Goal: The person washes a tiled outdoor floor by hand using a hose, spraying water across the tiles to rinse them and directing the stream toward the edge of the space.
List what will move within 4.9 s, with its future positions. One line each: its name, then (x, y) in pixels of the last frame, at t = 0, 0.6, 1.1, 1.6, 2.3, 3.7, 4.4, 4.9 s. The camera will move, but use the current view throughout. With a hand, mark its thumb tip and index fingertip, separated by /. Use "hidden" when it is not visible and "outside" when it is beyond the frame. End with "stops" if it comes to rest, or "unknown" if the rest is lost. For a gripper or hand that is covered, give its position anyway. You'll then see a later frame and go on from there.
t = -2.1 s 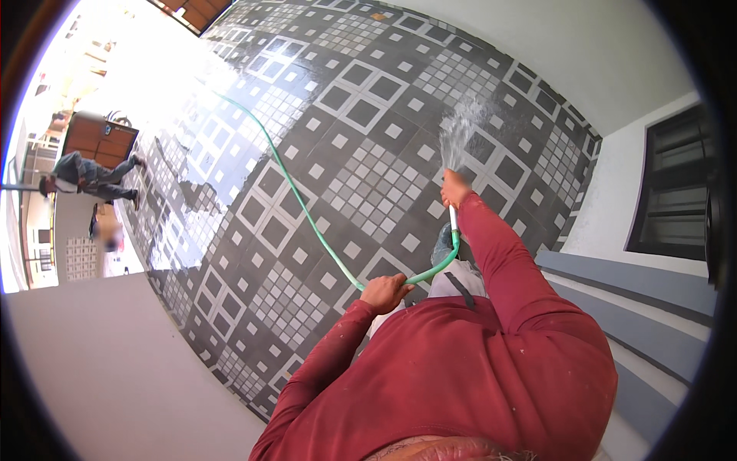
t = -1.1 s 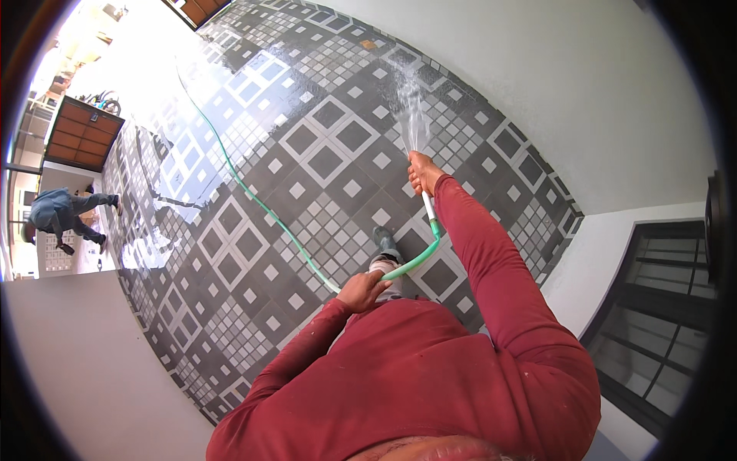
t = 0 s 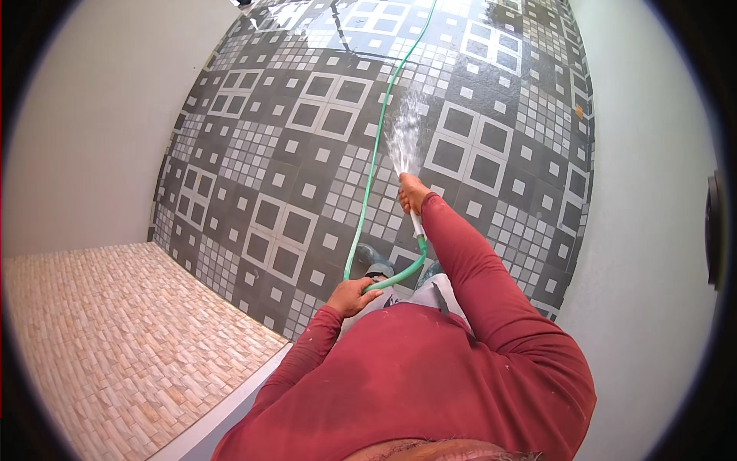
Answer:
green garden hose with white nozzle: (401, 277) (323, 238) (292, 201) (227, 183) (184, 149) (185, 137) (200, 124) (222, 105)
left hand: (381, 293)/(373, 291) (298, 260)/(298, 262) (261, 215)/(261, 219) (208, 194)/(209, 198) (171, 160)/(174, 162) (108, 144)/(106, 140) (99, 100)/(100, 93) (100, 107)/(96, 99)
right hand: (400, 180)/(403, 190) (326, 149)/(326, 157) (336, 130)/(331, 136) (235, 135)/(235, 137) (210, 102)/(205, 107) (171, 135)/(176, 137) (194, 111)/(197, 114) (226, 83)/(227, 87)

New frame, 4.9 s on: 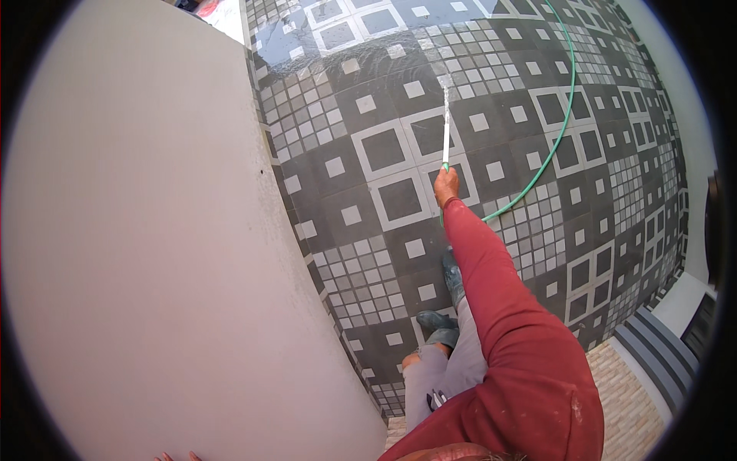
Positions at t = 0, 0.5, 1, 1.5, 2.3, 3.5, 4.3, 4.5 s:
green garden hose with white nozzle: (502, 211) (517, 186) (444, 159) (386, 124) (404, 59) (403, 0) outside outside
left hand: (191, 452)/(163, 454) (196, 446)/(165, 443) (78, 247)/(54, 234) (102, 207)/(84, 185) (110, 241)/(96, 218) (113, 9)/outside (114, 26)/(109, 22) (110, 31)/(102, 32)
right hand: (443, 166)/(442, 173) (442, 123)/(445, 130) (363, 133)/(373, 136) (319, 115)/(326, 117) (332, 38)/(339, 43) outside/(331, 1) outside outside

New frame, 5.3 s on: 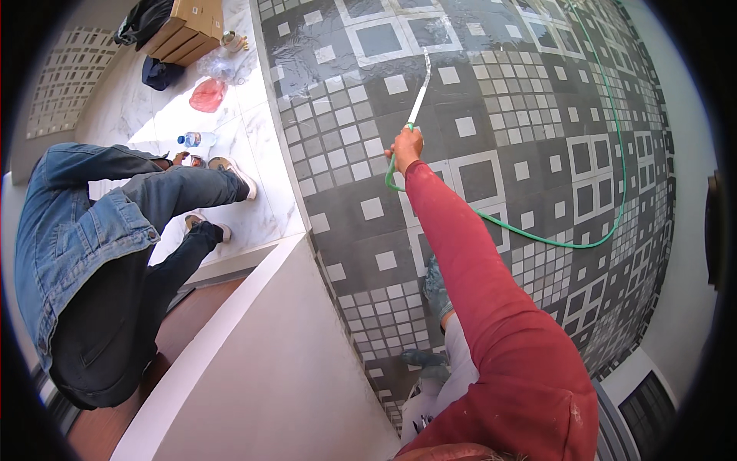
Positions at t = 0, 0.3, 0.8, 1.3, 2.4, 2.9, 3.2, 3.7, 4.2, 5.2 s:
green garden hose with white nozzle: (500, 224) (512, 229) (580, 345) (507, 406) (514, 430) (568, 412) (592, 397) (616, 374) (650, 334) (670, 307)
left hand: outside outside (442, 378)/(444, 349) (478, 442)/(463, 432) (498, 452)/(486, 448) (561, 427)/(550, 422) (587, 413)/(578, 409) (613, 394)/(604, 395) (650, 349)/(642, 347) (680, 314)/(675, 313)
right hand: (408, 127)/(401, 132) (451, 148)/(443, 151) (544, 309)/(533, 316) (585, 342)/(581, 347) (567, 355)/(563, 360) (606, 340)/(599, 345) (628, 324)/(625, 329) (645, 303)/(643, 307) (669, 268)/(665, 270) (669, 265)/(671, 268)

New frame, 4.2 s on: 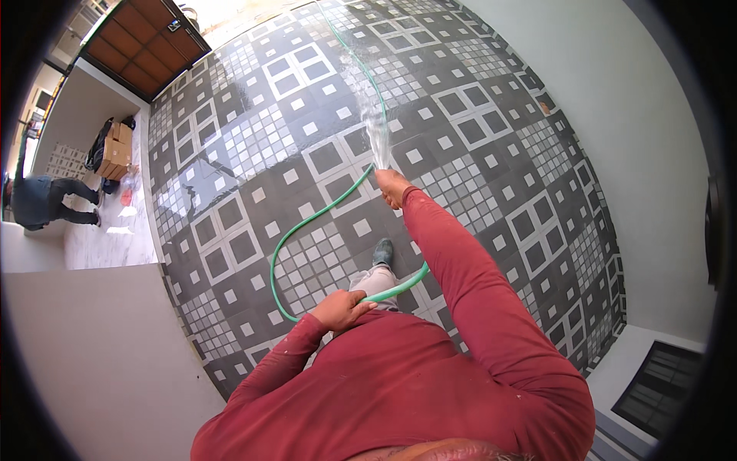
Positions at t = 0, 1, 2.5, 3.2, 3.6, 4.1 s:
green garden hose with white nozzle: (402, 287) (517, 238) (588, 245) (615, 199) (611, 174) (612, 152)
left hand: (373, 306)/(362, 307) (526, 230)/(507, 236) (596, 235)/(583, 237) (619, 187)/(609, 191) (616, 167)/(607, 173) (621, 147)/(615, 154)
right hand: (381, 177)/(378, 186) (480, 185)/(487, 187) (581, 198)/(581, 203) (599, 168)/(599, 173) (584, 142)/(587, 146) (581, 116)/(581, 121)

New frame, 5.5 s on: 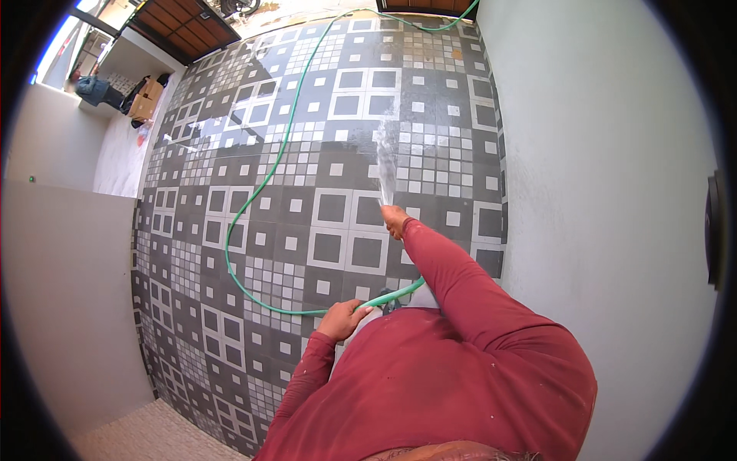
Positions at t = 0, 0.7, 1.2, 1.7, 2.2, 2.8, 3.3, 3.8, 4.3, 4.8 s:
green garden hose with white nozzle: (396, 295) (429, 211) (406, 183) (381, 142) (394, 139) (369, 165) (278, 195) (206, 190) (161, 185) (142, 187)
left hand: (371, 308)/(358, 314) (410, 213)/(393, 222) (382, 184)/(367, 199) (353, 139)/(343, 153) (369, 131)/(356, 146) (344, 154)/(337, 172) (284, 234)/(291, 244) (172, 209)/(173, 218) (130, 190)/(130, 197) (117, 201)/(119, 206)
right hand: (384, 211)/(384, 217) (438, 135)/(433, 141) (399, 116)/(397, 121) (392, 85)/(389, 89) (416, 85)/(414, 89) (349, 131)/(352, 133) (268, 137)/(270, 137) (243, 128)/(241, 130) (209, 146)/(207, 147) (188, 148)/(185, 150)

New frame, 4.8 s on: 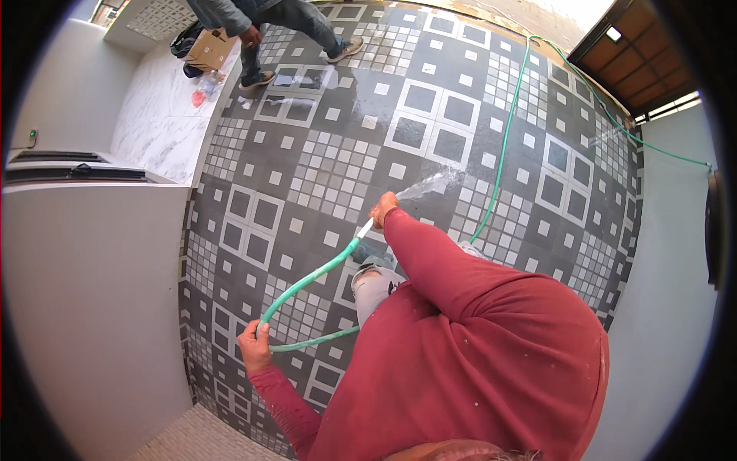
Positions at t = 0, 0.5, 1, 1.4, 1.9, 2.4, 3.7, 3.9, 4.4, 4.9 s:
green garden hose with white nozzle: (309, 279) (249, 196) (207, 163) (166, 160) (199, 162) (214, 186) (231, 121) (225, 121) (219, 107) (239, 98)
left hand: (265, 324)/(267, 327) (198, 212)/(200, 212) (163, 169)/(166, 174) (129, 176)/(132, 181) (163, 175)/(165, 178) (173, 201)/(175, 204) (201, 126)/(203, 127) (197, 121)/(199, 122) (197, 104)/(199, 107) (225, 104)/(223, 109)
right hand: (387, 199)/(383, 203) (362, 156)/(358, 158) (292, 123)/(289, 126) (230, 109)/(228, 112) (273, 111)/(268, 115) (269, 140)/(269, 146) (287, 78)/(284, 81) (282, 80)/(279, 84) (284, 64)/(286, 69) (293, 207)/(291, 210)

